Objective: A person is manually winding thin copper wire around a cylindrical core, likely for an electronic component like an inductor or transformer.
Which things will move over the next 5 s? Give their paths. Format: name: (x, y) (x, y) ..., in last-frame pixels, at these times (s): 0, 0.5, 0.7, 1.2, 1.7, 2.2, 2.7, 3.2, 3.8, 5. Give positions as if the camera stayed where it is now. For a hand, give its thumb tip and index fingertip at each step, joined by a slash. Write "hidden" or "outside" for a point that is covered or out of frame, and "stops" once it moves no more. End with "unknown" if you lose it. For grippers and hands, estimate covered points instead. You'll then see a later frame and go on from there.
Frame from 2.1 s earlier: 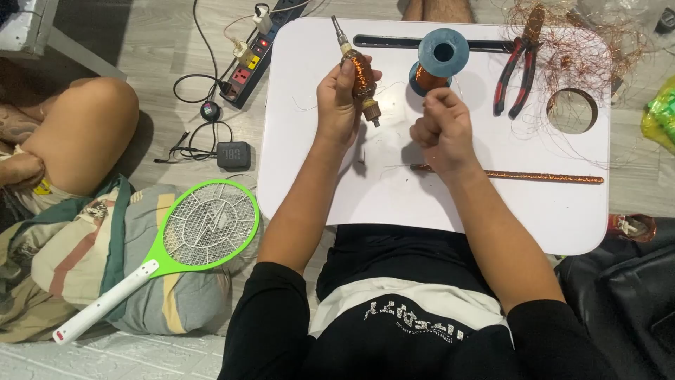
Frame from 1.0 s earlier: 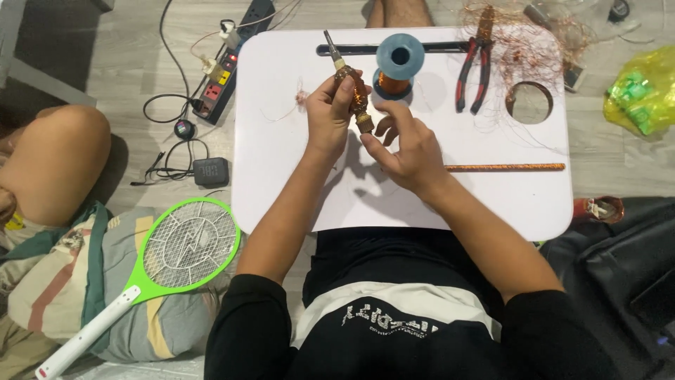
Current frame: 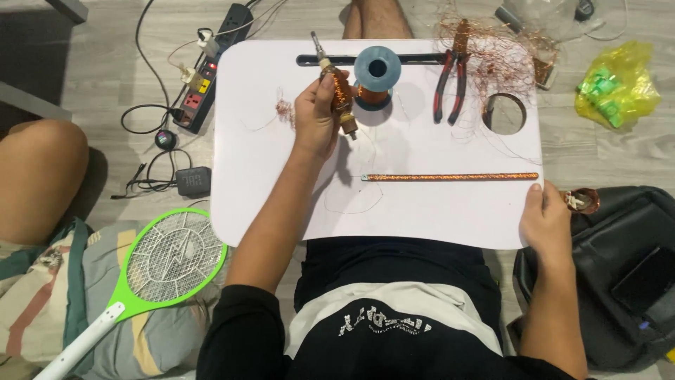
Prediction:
copper-wound motor armature: (339, 91) (351, 100) (347, 98) (333, 94) (328, 89) (345, 96) (334, 94) (322, 87) (335, 101) (354, 110)
left hand: (330, 78)/(347, 75) (356, 94)/(360, 91) (350, 91)/(355, 87) (318, 84)/(337, 76) (318, 82)/(334, 73) (348, 103)/(352, 81) (324, 88)/(338, 77) (305, 80)/(325, 69) (322, 91)/(346, 81) (337, 90)/(369, 86)
right hand: (537, 191)/(534, 184) (384, 131)/(391, 122) (361, 135)/(374, 154) (364, 153)/(377, 182) (415, 106)/(409, 118) (355, 151)/(350, 152) (437, 116)/(438, 118) (440, 157)/(436, 162) (419, 176)/(392, 157) (383, 124)/(383, 130)

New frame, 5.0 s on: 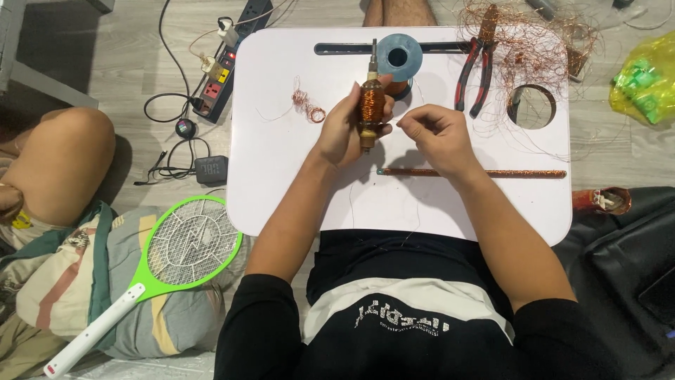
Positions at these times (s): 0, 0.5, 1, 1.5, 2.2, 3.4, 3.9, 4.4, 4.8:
left hand: (354, 83)/(387, 77) (363, 85)/(385, 93) (357, 78)/(377, 98) (369, 81)/(389, 99) (368, 82)/(381, 91) (361, 80)/(380, 93) (378, 96)/(382, 95) (364, 83)/(376, 94) (379, 108)/(377, 108)
right hand: (401, 118)/(401, 124) (395, 123)/(395, 128) (394, 121)/(395, 127) (398, 119)/(400, 126) (400, 125)/(397, 129) (393, 128)/(392, 133) (390, 132)/(391, 136) (393, 128)/(394, 139) (407, 125)/(402, 138)

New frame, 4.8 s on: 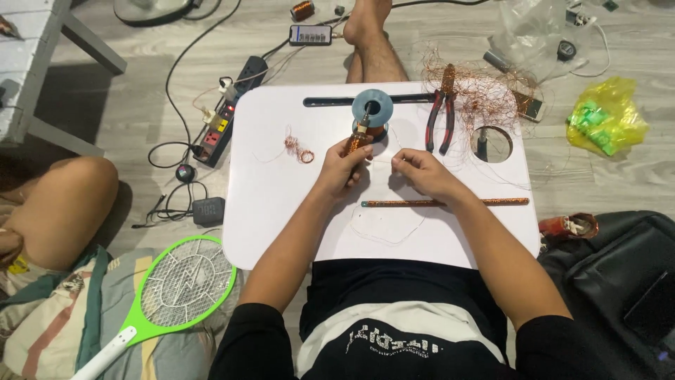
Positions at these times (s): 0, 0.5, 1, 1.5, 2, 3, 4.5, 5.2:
copper-wound motor armature: (358, 144) (356, 140) (369, 143) (372, 149) (374, 151) (377, 148) (373, 148) (371, 148)
left hand: (369, 146)/(368, 146) (365, 137)/(363, 135) (365, 130)/(382, 135) (367, 131)/(384, 138) (369, 134)/(388, 140) (364, 132)/(384, 134) (362, 132)/(378, 136) (359, 128)/(379, 138)
right hand: (395, 161)/(392, 172) (401, 159)/(396, 163) (407, 161)/(404, 162) (401, 165)/(397, 165) stops

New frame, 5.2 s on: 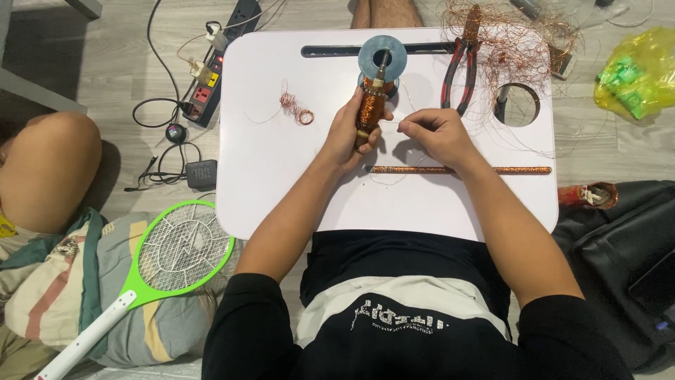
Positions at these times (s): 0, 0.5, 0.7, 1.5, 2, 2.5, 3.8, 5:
copper-wound motor armature: (370, 109) (377, 112) (374, 109) (372, 111) (374, 113) (375, 113) (383, 117) (381, 113)
left hand: (356, 85)/(379, 97) (365, 93)/(382, 98) (356, 89)/(382, 94) (355, 88)/(380, 99) (373, 96)/(388, 98) (382, 104)/(381, 105) (383, 105)/(392, 100) (394, 124)/(393, 102)
right hand: (401, 125)/(399, 131) (400, 128)/(400, 133) (399, 129)/(399, 134) (399, 134)/(397, 136) (398, 137)/(396, 136) stops

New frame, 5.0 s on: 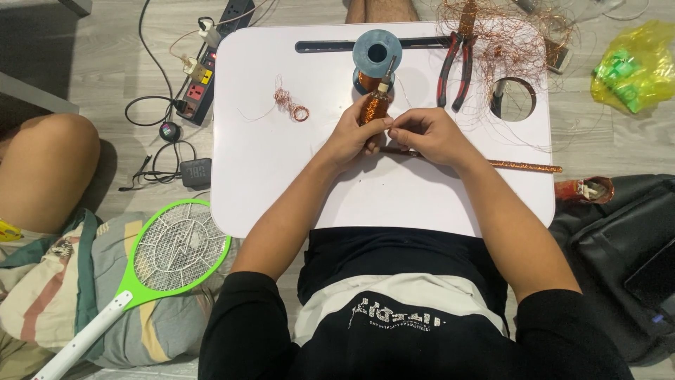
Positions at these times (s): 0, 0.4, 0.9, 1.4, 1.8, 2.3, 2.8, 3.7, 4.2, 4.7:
copper-wound motor armature: (376, 109) (376, 109) (379, 114) (383, 116) (383, 118) (382, 121) (361, 107) (371, 111) (375, 112) (384, 115)
left hand: (389, 120)/(388, 97) (390, 120)/(390, 99) (397, 126)/(396, 105) (397, 133)/(396, 105) (395, 134)/(397, 103) (388, 131)/(396, 111) (372, 108)/(375, 96) (379, 105)/(385, 106) (381, 105)/(389, 118) (385, 106)/(395, 97)

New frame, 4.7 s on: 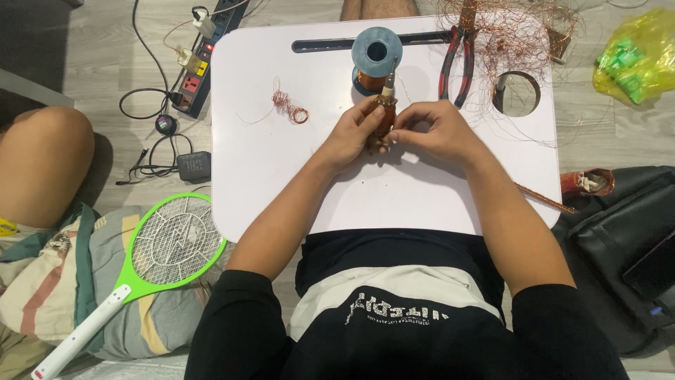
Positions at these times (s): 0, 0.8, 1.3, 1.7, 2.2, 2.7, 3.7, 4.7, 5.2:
copper-wound motor armature: (382, 116) (370, 109) (362, 105) (361, 105) (356, 104) (354, 102) (356, 104) (349, 103) (347, 102)
long rod wrapped in copper wire: (485, 173) (484, 172) (481, 161) (492, 153) (498, 152) (508, 147) (501, 152) (500, 158) (520, 164)
left hand: (383, 107)/(393, 97) (391, 126)/(388, 101) (382, 122)/(376, 95) (379, 125)/(375, 94) (373, 121)/(370, 89) (372, 121)/(367, 88) (379, 116)/(372, 97) (376, 116)/(364, 95) (373, 117)/(361, 97)
right hand: (392, 139)/(395, 131) (398, 144)/(400, 131) (402, 148)/(399, 137) (419, 127)/(413, 119) (414, 147)/(413, 136) (416, 151)/(416, 135) (431, 106)/(424, 114) (447, 97)/(436, 107) (448, 119)/(441, 128)

